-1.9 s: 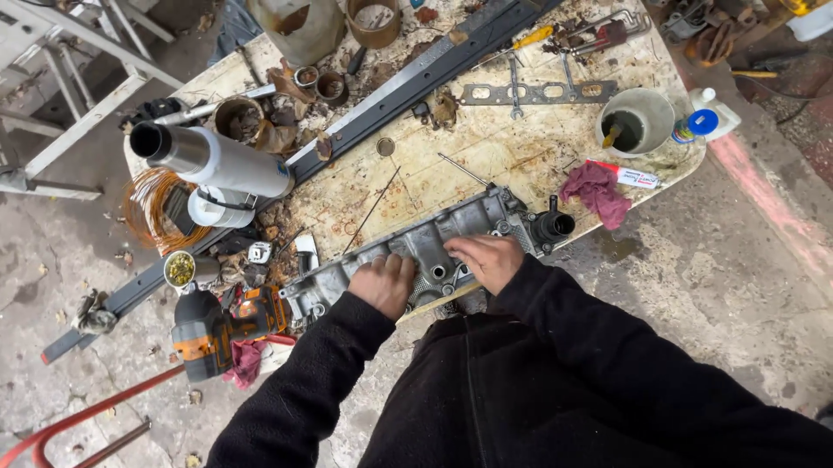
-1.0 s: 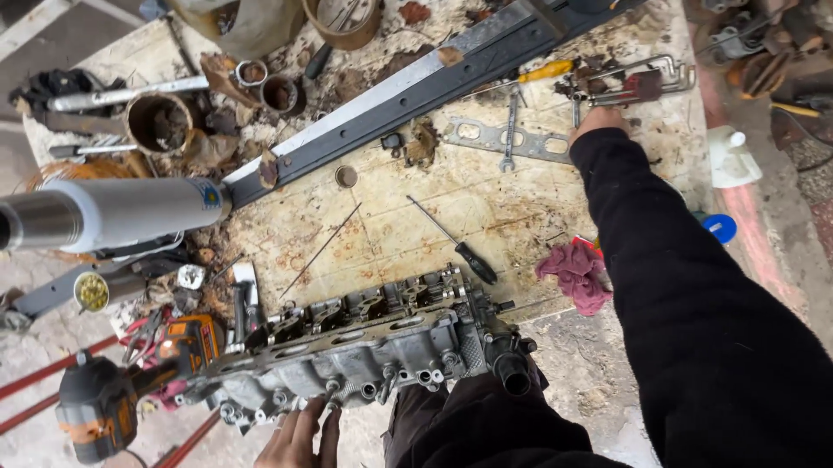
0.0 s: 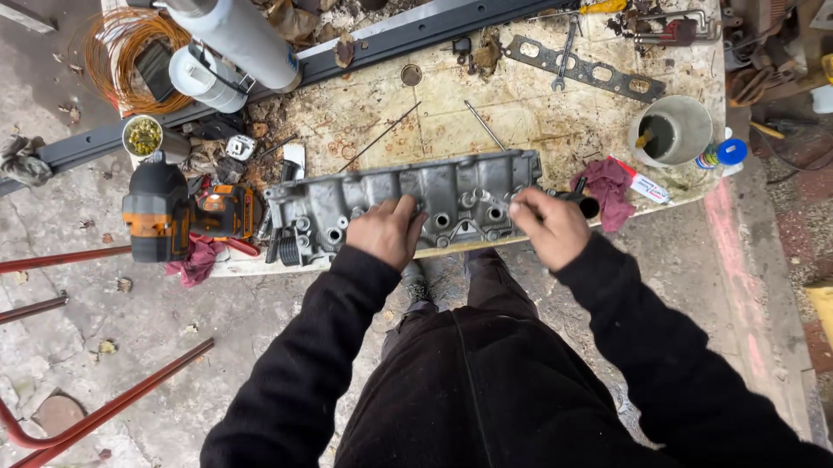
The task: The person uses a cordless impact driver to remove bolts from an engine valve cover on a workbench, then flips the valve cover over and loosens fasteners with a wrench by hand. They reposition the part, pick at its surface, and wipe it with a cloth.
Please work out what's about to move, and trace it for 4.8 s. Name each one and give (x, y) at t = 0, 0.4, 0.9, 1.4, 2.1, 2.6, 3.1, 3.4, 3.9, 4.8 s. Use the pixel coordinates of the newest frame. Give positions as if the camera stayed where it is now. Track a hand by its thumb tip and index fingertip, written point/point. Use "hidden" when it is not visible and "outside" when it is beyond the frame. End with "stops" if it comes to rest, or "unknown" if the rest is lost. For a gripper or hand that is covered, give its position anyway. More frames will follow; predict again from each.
aluminium engine cylinder head: (416, 205) (402, 214) (397, 217) (413, 209) (437, 197) (446, 215) (455, 178) (442, 186) (429, 192) (429, 195)
silver combination wrench: (510, 202) (492, 216) (486, 243) (484, 247) (465, 228) (466, 231) stops
second silver combination wrench: (566, 53) (566, 53) (566, 53) (566, 53) (566, 53) (566, 53) (566, 53) (566, 53) (566, 53) (588, 32)
left hand: (423, 213)/(410, 210) (424, 221)/(410, 216) (412, 218)/(400, 218) (342, 215)/(337, 177) (326, 211)/(336, 185) (305, 220)/(321, 203) (337, 211)/(345, 169) (345, 210)/(346, 161) (336, 199)/(326, 143) (338, 192)/(313, 137)
right hand: (513, 208)/(515, 209) (494, 220)/(497, 227) (478, 224)/(479, 249) (475, 226)/(483, 256) (474, 247)/(471, 275) unknown

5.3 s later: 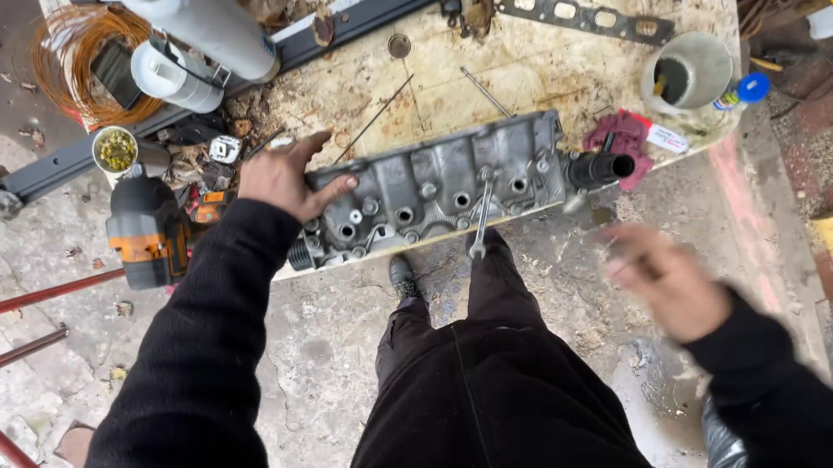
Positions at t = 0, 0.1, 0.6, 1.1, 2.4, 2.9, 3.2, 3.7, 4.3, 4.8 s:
aluminium engine cylinder head: (436, 185) (434, 189) (436, 191) (438, 190) (458, 172) (466, 172) (468, 170) (473, 174) (451, 181) (430, 182)
second silver combination wrench: (588, 221) (519, 294) (494, 291) (487, 290) (474, 299) (453, 315) (449, 315) (438, 308) (448, 292) (449, 297)
left hand: (354, 184)/(322, 132) (358, 189)/(325, 137) (357, 193)/(324, 142) (360, 196)/(329, 148) (354, 206)/(353, 158) (357, 207)/(361, 154) (359, 208)/(361, 157) (363, 207)/(366, 155) (344, 215)/(342, 164) (337, 218)/(333, 164)
right hand: (611, 271)/(602, 240) (545, 328)/(531, 306) (505, 307)/(490, 296) (489, 308)/(473, 314) (480, 309)/(484, 342) (458, 328)/(448, 355) (452, 325)/(441, 353) (439, 312)/(432, 348) (464, 249)/(446, 231) (464, 249)/(446, 253)

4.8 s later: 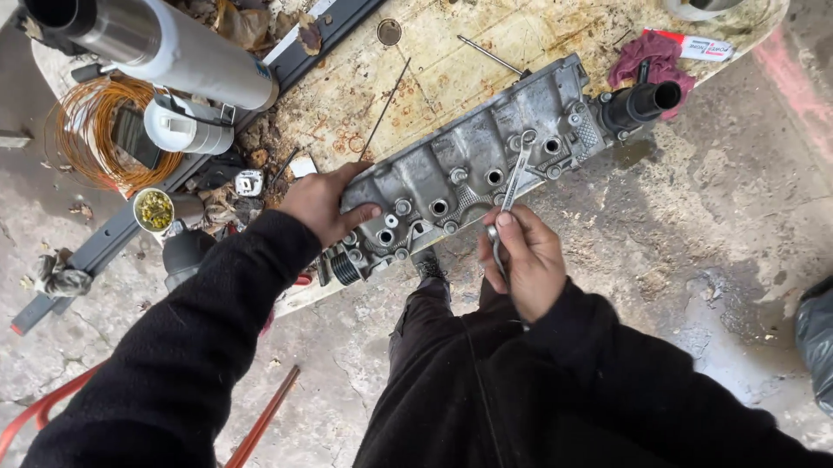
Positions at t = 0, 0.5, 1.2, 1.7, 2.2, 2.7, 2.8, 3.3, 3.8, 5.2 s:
aluminium engine cylinder head: (462, 162) (456, 181) (469, 180) (474, 180) (468, 177) (469, 165) (473, 165) (492, 150) (492, 171) (522, 160)
silver combination wrench: (514, 185) (500, 212) (499, 228) (501, 226) (496, 235) (492, 248) (488, 254) (469, 268) (453, 271) (421, 320)
second silver combination wrench: (501, 266) (560, 258) (544, 269) (541, 266) (540, 280) (534, 298) (524, 309) (492, 333) (469, 335) (434, 385)
left hand: (381, 213)/(368, 164) (387, 220)/(374, 175) (387, 221)/(382, 177) (393, 220)/(385, 175) (384, 224)/(379, 179) (384, 213)/(374, 176) (381, 210)/(375, 181) (379, 187)/(379, 166) (376, 185)/(373, 173) (398, 172)/(398, 155)
right hand: (508, 218)/(491, 225) (530, 233)/(528, 254) (517, 249)/(518, 269) (524, 237)/(516, 256) (542, 276)/(523, 287) (549, 308)/(554, 334) (539, 316)/(543, 342) (502, 342)/(501, 364) (477, 343)/(472, 353) (452, 394)/(442, 392)

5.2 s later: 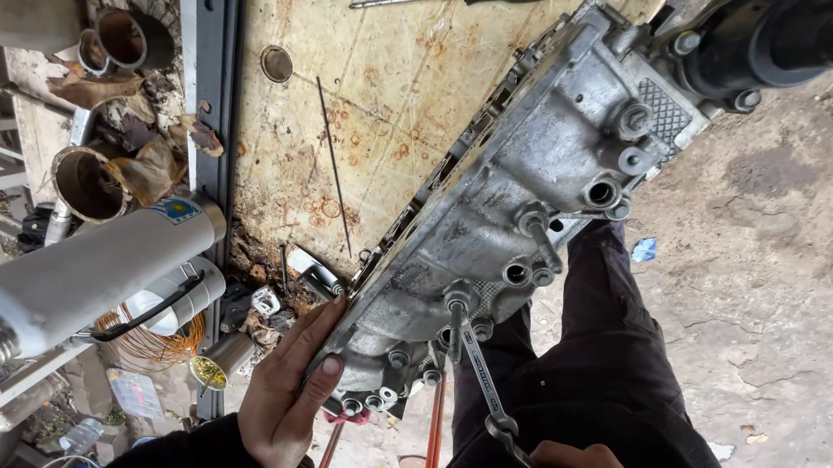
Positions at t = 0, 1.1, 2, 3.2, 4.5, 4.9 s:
aluminium engine cylinder head: (501, 208) (445, 300) (429, 271) (420, 252) (435, 303) (455, 283)
silver combination wrench: (482, 373) (458, 349) outside hidden outside outside
second silver combination wrench: (517, 452) (489, 408) outside hidden outside outside
left hand: (333, 355)/(337, 301) (334, 364)/(337, 306) (334, 353)/(335, 300) (330, 363)/(333, 307) (342, 377)/(321, 314) (304, 277)/(300, 269)
right hand: (539, 462)/(529, 456) (471, 384)/(456, 388) outside outside (670, 271)/(662, 160) (666, 220)/(673, 162)

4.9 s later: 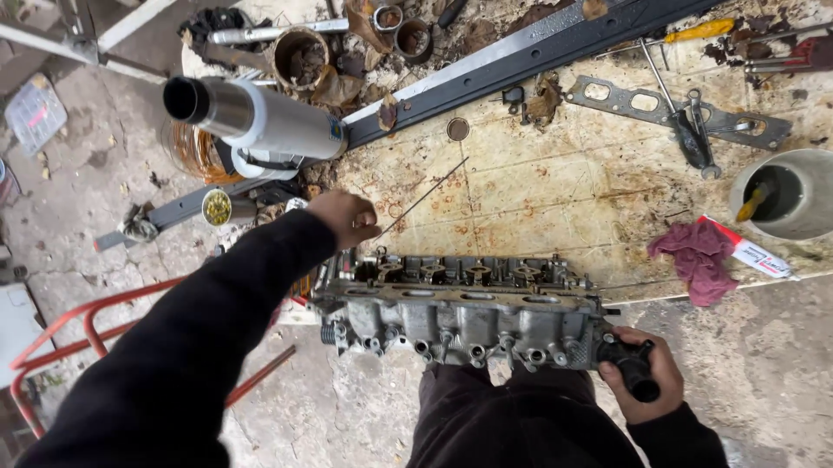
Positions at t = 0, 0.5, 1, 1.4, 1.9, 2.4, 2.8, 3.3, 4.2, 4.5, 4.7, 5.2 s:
aluminium engine cylinder head: (462, 312) (473, 311) (491, 324) (458, 317) (450, 316) (464, 309) (472, 309) (465, 275) (464, 258) (468, 253) (466, 249) (460, 270)
thin dark metal rod: (423, 196) (424, 188) (514, 140) (611, 89) stops
left hand: (380, 233)/(371, 225) (412, 202)/(405, 202) (567, 110)/(561, 92) (454, 174)/(443, 151) (303, 318)/(303, 299) (322, 325)/(331, 311) (332, 324)/(341, 318) (321, 287)/(334, 284) (321, 274)/(337, 276) (322, 269)/(338, 272) (322, 264)/(337, 269) (325, 306)/(337, 308)
right hand: (605, 362)/(627, 338) (628, 362)/(652, 333) (612, 371)/(638, 342) (598, 368)/(624, 349) (611, 354)/(622, 339) (633, 354)/(647, 356) (649, 345)/(660, 350) (649, 294)/(662, 298) (602, 166)/(638, 188) (602, 173)/(643, 194) (599, 173)/(632, 180) (617, 214)/(647, 228)

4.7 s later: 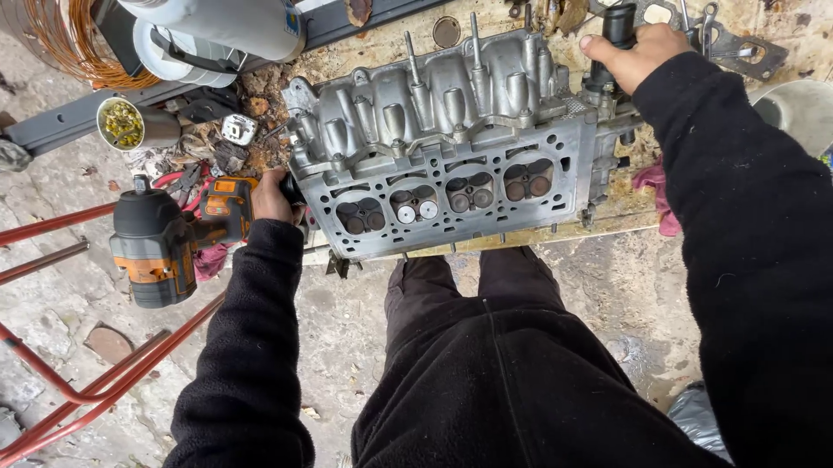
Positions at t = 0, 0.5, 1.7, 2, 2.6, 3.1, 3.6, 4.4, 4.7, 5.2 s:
aluminium engine cylinder head: (442, 143) (438, 165) (465, 251) (466, 251) (467, 255) (473, 264) (471, 264) (469, 278) (470, 274) (468, 236)
left hand: (273, 169)/(292, 177) (282, 219)/(295, 223) (331, 302)/(342, 294) (336, 304)/(347, 298) (316, 283)/(332, 289) (333, 260)/(332, 276) (350, 233)/(364, 249) (344, 263)/(356, 267) (341, 255)/(352, 265) (324, 224)/(329, 227)
right hand: (590, 45)/(617, 59) (611, 86)/(633, 107) (631, 235)/(638, 231) (628, 238)/(636, 232) (615, 259)/(633, 239) (656, 255)/(650, 246) (627, 217)/(618, 255) (612, 234)/(607, 251) (610, 245)/(614, 269) (622, 223)/(613, 227)

